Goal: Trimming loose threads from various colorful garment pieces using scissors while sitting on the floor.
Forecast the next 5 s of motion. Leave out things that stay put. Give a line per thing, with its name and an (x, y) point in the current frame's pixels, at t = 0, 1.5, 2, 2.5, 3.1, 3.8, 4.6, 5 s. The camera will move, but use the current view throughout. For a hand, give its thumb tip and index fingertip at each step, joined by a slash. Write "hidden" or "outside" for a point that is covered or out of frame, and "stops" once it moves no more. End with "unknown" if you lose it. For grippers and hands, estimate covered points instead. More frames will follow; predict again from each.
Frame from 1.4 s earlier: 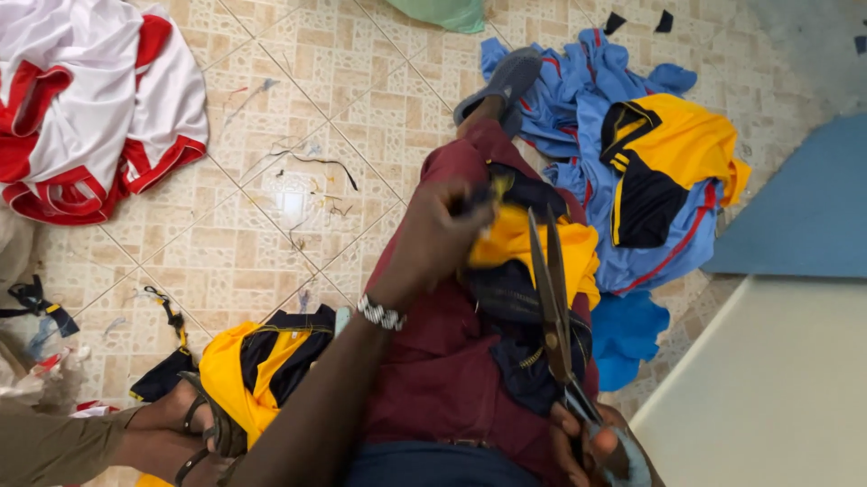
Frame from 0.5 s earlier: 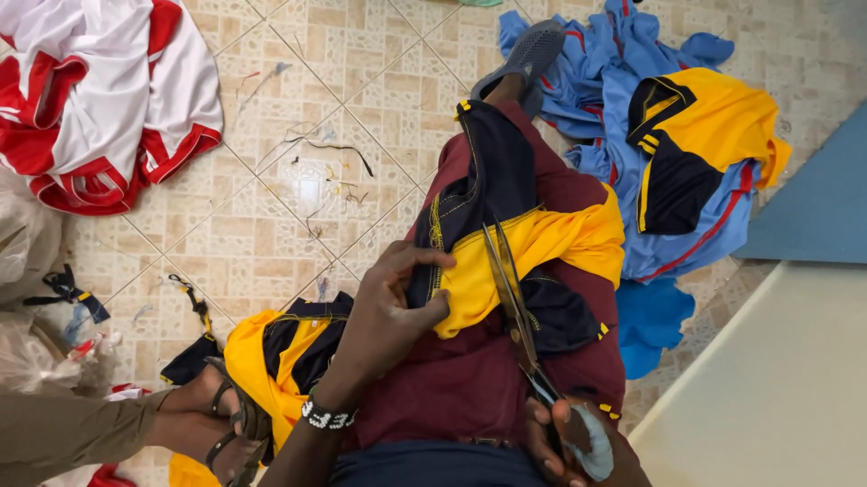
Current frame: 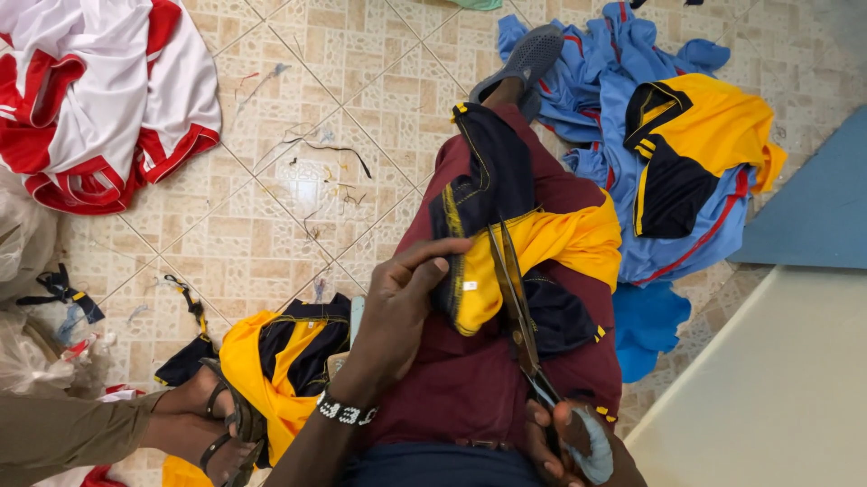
large tailor's scissors: (524, 348) (506, 388) (502, 381) (506, 377) (499, 376) (498, 376) (517, 354) (557, 346)
yellow and navy jersey: (522, 243) (514, 242) (513, 241) (516, 241) (514, 243) (515, 244) (523, 245) (540, 241)
left hand: (444, 265)/(471, 246) (444, 258)/(447, 253) (441, 259)/(441, 255) (433, 252)/(437, 253) (425, 257)/(431, 252) (427, 262)/(432, 259) (465, 269)/(466, 263) (505, 331)/(518, 315)
right hand: (571, 406)/(545, 424) (592, 480)/(552, 473) (575, 468)/(536, 461) (624, 483)/(551, 466) (566, 463)/(546, 462) (565, 464)/(542, 463) (554, 451)/(540, 442) (581, 430)/(559, 422)

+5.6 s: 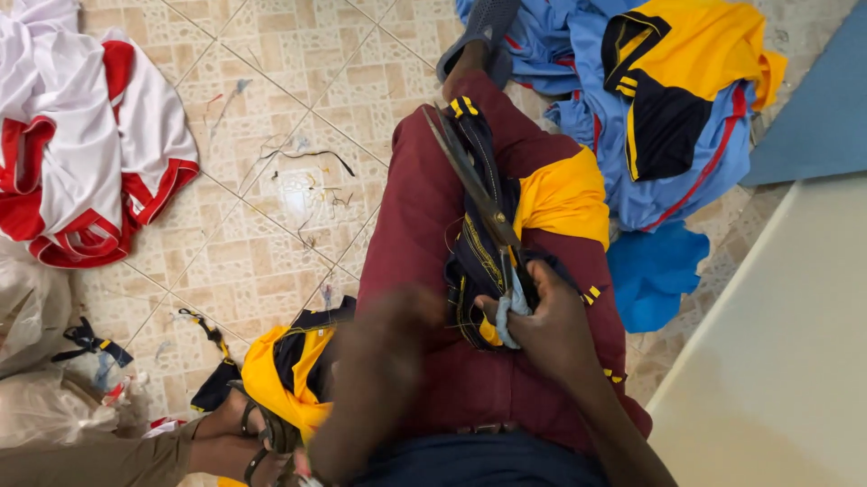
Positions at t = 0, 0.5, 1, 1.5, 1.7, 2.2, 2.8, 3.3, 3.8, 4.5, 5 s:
large tailor's scissors: (499, 225) (536, 209) (490, 224) (490, 244) (522, 262) (522, 266) (488, 280) (538, 274) (501, 304) (521, 324) (527, 326)
yellow and navy jersey: (528, 223) (527, 233) (505, 214) (480, 224) (485, 235) (503, 240) (475, 237) (511, 231) (504, 221) (505, 224) (507, 228)
left hand: (405, 334)/(425, 307) (462, 245)/(471, 207) (376, 160)/(385, 155) (413, 243)/(428, 220) (385, 228)/(389, 212) (241, 402)/(268, 455) (352, 428)/(342, 437) (462, 199)/(473, 173) (422, 216)/(420, 209) (430, 240)/(447, 233) (448, 238)/(452, 229)
right hand: (480, 306)/(511, 292) (499, 297)/(523, 277) (459, 299)/(478, 274) (450, 347)/(474, 301) (475, 348)/(498, 302) (492, 352)/(509, 318) (459, 359)/(474, 321) (532, 337)/(526, 337) (546, 370)/(533, 385) (581, 383)/(567, 405) unknown

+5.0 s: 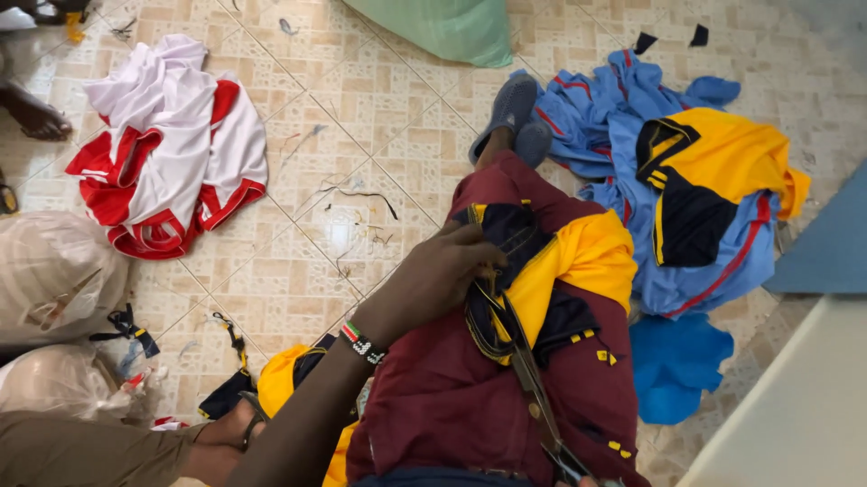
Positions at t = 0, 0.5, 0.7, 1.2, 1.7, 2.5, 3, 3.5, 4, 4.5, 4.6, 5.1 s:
large tailor's scissors: (546, 380) (550, 384) (550, 371) (515, 367) (492, 348) (507, 341) (510, 347) (521, 345) (515, 351) (500, 324) (519, 341) (522, 363)
left hand: (492, 271)/(496, 264) (469, 265)/(485, 245) (470, 259)/(478, 247) (467, 259)/(470, 250) (457, 253)/(454, 246) (413, 230)/(407, 250) (469, 255)/(479, 240) (451, 236)/(454, 222) (461, 231)/(459, 231) (415, 225)/(425, 229) (389, 210)/(393, 262) (474, 259)/(477, 242)

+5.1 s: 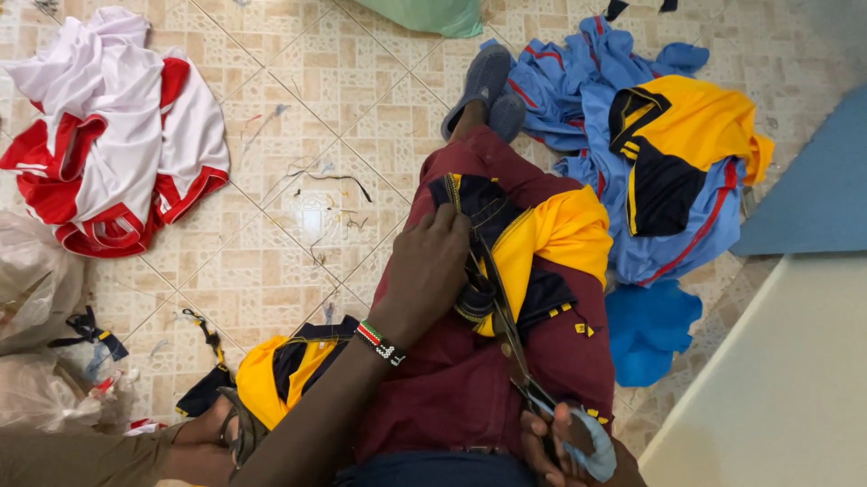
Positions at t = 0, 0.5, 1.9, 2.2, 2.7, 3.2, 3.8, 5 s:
large tailor's scissors: (511, 346) (502, 338) (504, 333) (506, 334) (494, 326) (534, 230) (641, 218) (562, 220)
yellow and navy jersey: (520, 249) (518, 248) (518, 248) (519, 249) (514, 247) (513, 246) (542, 253) (501, 269)
left hand: (457, 245)/(459, 227) (422, 226)/(430, 226) (456, 234)/(466, 220) (452, 242)/(457, 226) (424, 232)/(431, 235) (470, 285)/(447, 245) (522, 205)/(527, 208) (430, 244)/(427, 228)
right hand: (573, 404)/(548, 431) (566, 386)/(542, 419) (564, 387)/(540, 417) (565, 386)/(540, 417) (561, 365)/(532, 404) (488, 288)/(513, 292) (562, 295)/(600, 287) (519, 286)/(535, 283)

